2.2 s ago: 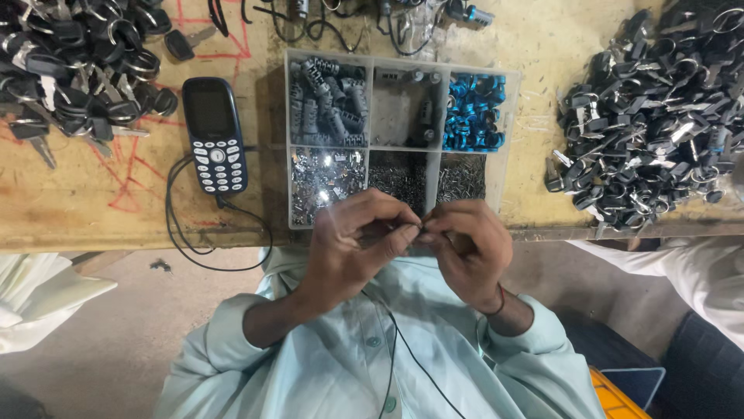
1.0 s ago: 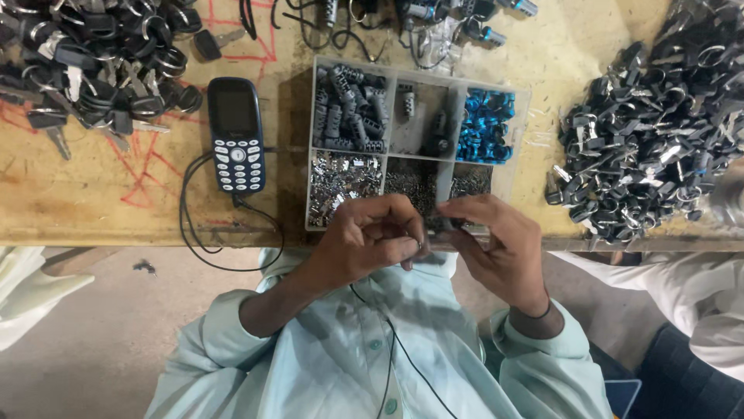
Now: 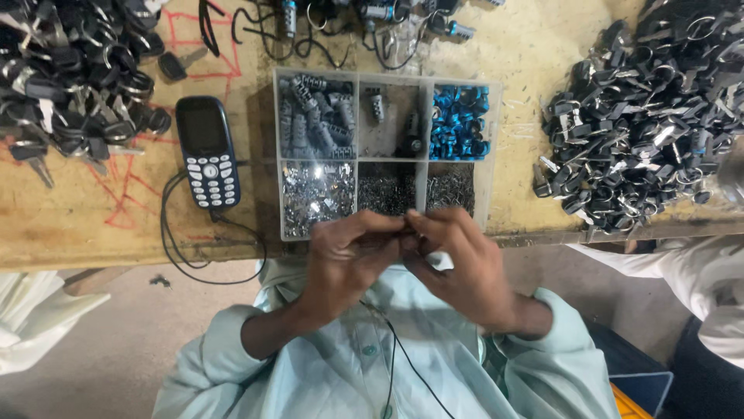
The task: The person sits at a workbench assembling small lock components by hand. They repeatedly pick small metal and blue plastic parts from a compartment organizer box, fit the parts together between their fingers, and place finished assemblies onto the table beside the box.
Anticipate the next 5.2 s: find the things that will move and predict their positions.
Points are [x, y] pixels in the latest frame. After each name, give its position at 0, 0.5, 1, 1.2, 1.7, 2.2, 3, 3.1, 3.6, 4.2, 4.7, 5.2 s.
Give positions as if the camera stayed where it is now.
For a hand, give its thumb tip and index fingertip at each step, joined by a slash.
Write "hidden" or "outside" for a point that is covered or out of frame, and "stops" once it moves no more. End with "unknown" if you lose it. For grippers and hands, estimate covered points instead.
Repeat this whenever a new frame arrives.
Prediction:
grey lock cylinder: [408, 232] [415, 231] [421, 230] hidden hidden hidden hidden hidden hidden hidden [505, 147] [505, 147]
blue lock cap: hidden hidden [440, 230] [435, 241] [418, 277] [412, 234] [412, 245] [416, 242] [410, 234] [463, 194] [508, 161] [508, 161]
pair of black-headed keys on a ring: hidden hidden hidden hidden hidden hidden [610, 161] [606, 158] [461, 234] [488, 203] [510, 177] [510, 177]
left hand: [404, 239]/[409, 221] [405, 241]/[406, 232] [395, 251]/[418, 232] [403, 260]/[414, 247] [404, 282]/[421, 260] [400, 239]/[414, 221] [403, 252]/[415, 230] [408, 247]/[419, 226] [394, 242]/[409, 217] [345, 215]/[340, 204] [332, 228]/[323, 221] [398, 231]/[403, 217]
right hand: [411, 248]/[413, 208] [475, 125]/[477, 115] [454, 235]/[444, 217] [441, 244]/[427, 231] [431, 281]/[415, 233] [639, 134]/[659, 130] [588, 152]/[592, 149] [599, 164]/[592, 157] [449, 233]/[464, 217] [514, 195]/[541, 151] [390, 219]/[396, 207] [418, 224]/[410, 225]

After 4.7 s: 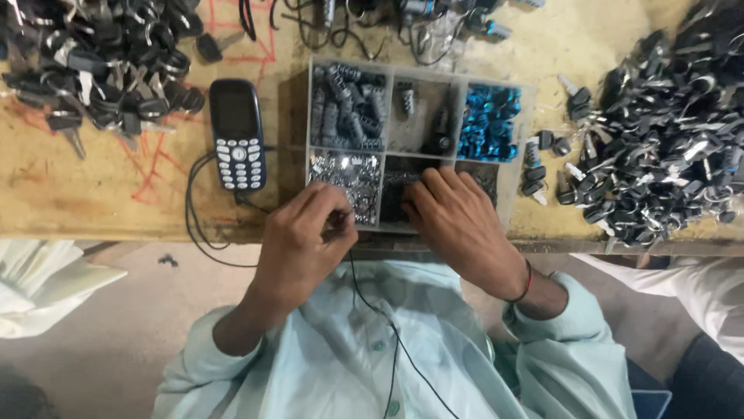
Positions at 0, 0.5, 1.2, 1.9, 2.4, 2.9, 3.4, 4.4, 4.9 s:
grey lock cylinder: [407, 99] [407, 99] [407, 99] [407, 99] [407, 99] [407, 99] [407, 99] [436, 220] [430, 210]
left hand: [349, 219]/[342, 211] [416, 227]/[423, 213] [409, 238]/[412, 226] [415, 231]/[419, 225] [422, 235]/[422, 226] [426, 247]/[429, 239] [420, 243]/[424, 232] [418, 229]/[416, 226] [420, 231]/[417, 213]
right hand: [407, 215]/[414, 203] [437, 222]/[427, 222] [427, 231]/[422, 201] [469, 208]/[474, 200] [460, 238]/[465, 226] [442, 255]/[450, 245] [438, 246]/[438, 239] [452, 217]/[440, 201] [435, 226]/[434, 207]

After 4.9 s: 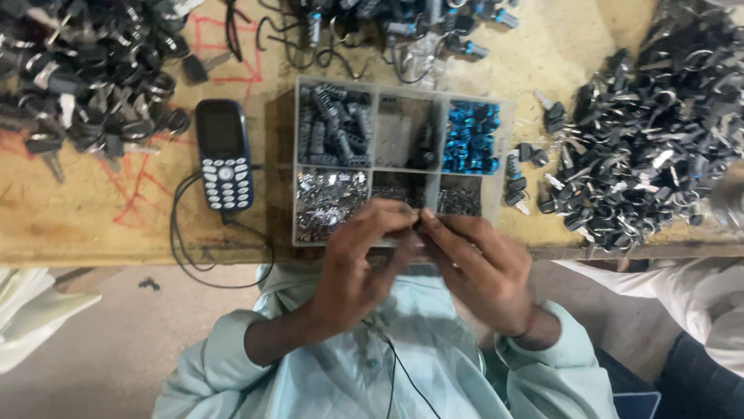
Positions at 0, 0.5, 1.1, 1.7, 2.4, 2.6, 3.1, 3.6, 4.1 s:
grey lock cylinder: [513, 163] [513, 163] [513, 163] [513, 163] [480, 188] [447, 196] hidden hidden hidden
grey lock cylinder: [418, 223] [423, 234] [428, 247] hidden hidden hidden hidden hidden hidden
blue lock cap: [514, 176] [514, 176] [514, 176] [514, 176] [477, 204] [446, 212] hidden hidden hidden
blue lock cap: hidden [493, 152] [439, 249] [434, 250] [426, 252] hidden hidden hidden hidden
pair of black-headed keys on a ring: [515, 191] [515, 191] [515, 191] [515, 191] [474, 233] [440, 240] hidden hidden hidden
left hand: [410, 244]/[406, 227] [407, 251]/[412, 238] [411, 271]/[423, 255] [406, 278]/[423, 256] [410, 254]/[425, 231] [401, 267]/[419, 242] [376, 262]/[373, 255] [345, 234]/[338, 233] [379, 238]/[380, 226]
right hand: [424, 239]/[422, 220] [497, 144]/[500, 139] [453, 251]/[441, 237] [425, 281]/[434, 233] [455, 245]/[505, 239] [426, 280]/[453, 246] [482, 217]/[528, 143] [399, 229]/[405, 216] [417, 249]/[414, 244]

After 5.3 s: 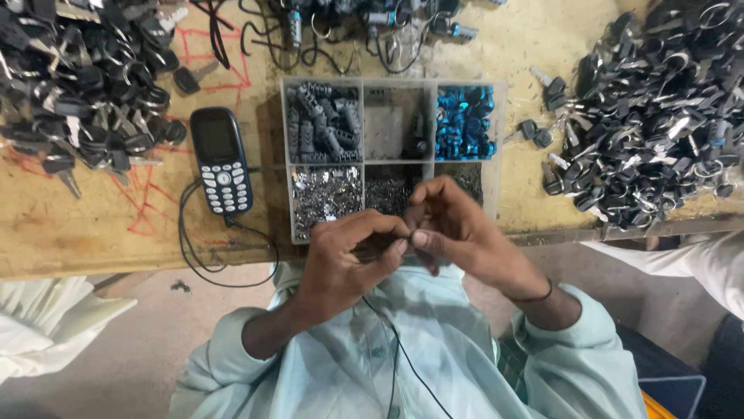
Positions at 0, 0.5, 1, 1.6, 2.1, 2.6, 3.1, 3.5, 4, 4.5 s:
grey lock cylinder: [418, 125] [418, 125] [418, 125] [418, 125] [423, 171] [428, 219] [425, 227] [421, 226] [408, 223] hidden
left hand: [401, 247]/[400, 232] [400, 236]/[400, 226] [412, 228]/[418, 223] [411, 243]/[412, 234] [397, 237]/[404, 232] [397, 246]/[402, 242] [415, 244]/[408, 243] [408, 236]/[400, 235] [406, 226]/[400, 221] [407, 244]/[410, 230]
right hand: [419, 238]/[416, 209] [450, 211]/[462, 205] [430, 235]/[443, 222] [433, 243]/[417, 234] [413, 130]/[432, 114] [429, 233]/[423, 200] [431, 224]/[447, 203] [434, 221]/[434, 213] [437, 228]/[415, 209] [483, 123]/[493, 115]

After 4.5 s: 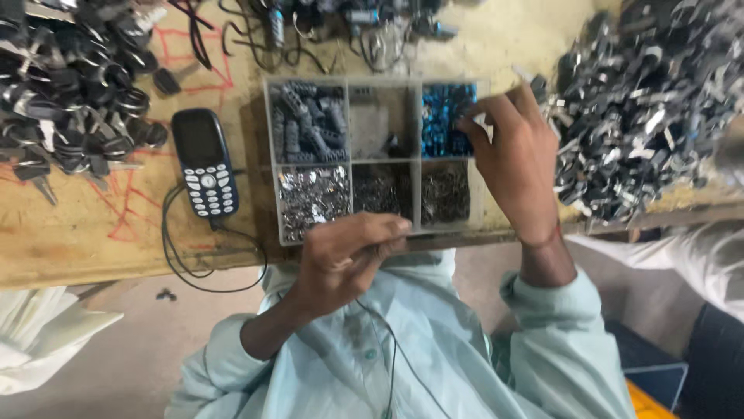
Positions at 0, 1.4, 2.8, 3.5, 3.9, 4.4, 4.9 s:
blue lock cap: hidden [405, 238] [509, 146] stops
pair of black-headed keys on a ring: hidden [526, 134] [518, 164] stops
left hand: [396, 242]/[399, 228] [403, 240]/[409, 218] [332, 224]/[326, 220] [384, 225]/[388, 211] [391, 227]/[399, 210] [390, 231]/[388, 219] [381, 220]/[381, 212]
right hand: [468, 120]/[477, 112] [515, 144]/[517, 131] [421, 214]/[419, 203] [410, 212]/[412, 204] [418, 220]/[408, 221] [405, 220]/[412, 198] [452, 208]/[456, 199]

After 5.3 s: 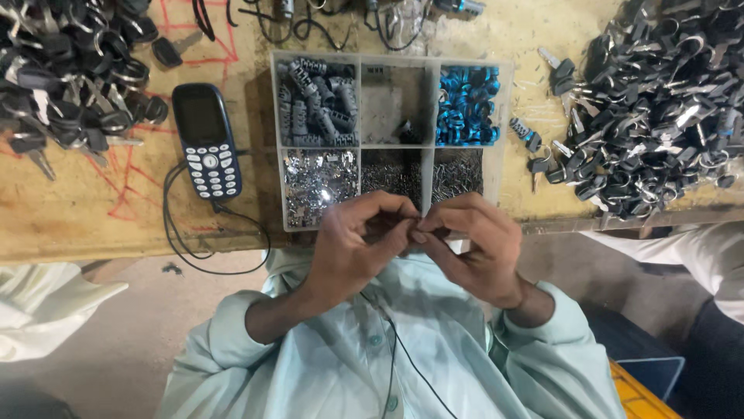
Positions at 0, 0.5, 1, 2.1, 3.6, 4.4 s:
grey lock cylinder: [407, 132] [407, 132] [407, 132] [420, 211] [404, 224] [409, 214]
left hand: [410, 227]/[415, 214] [410, 230]/[413, 218] [397, 241]/[403, 237] [408, 233]/[399, 232] [401, 230]/[401, 222] [403, 226]/[403, 220]
right hand: [423, 228]/[437, 216] [431, 235]/[430, 226] [425, 223]/[416, 201] [446, 231]/[424, 210] [474, 101]/[478, 85] [463, 202]/[469, 180]

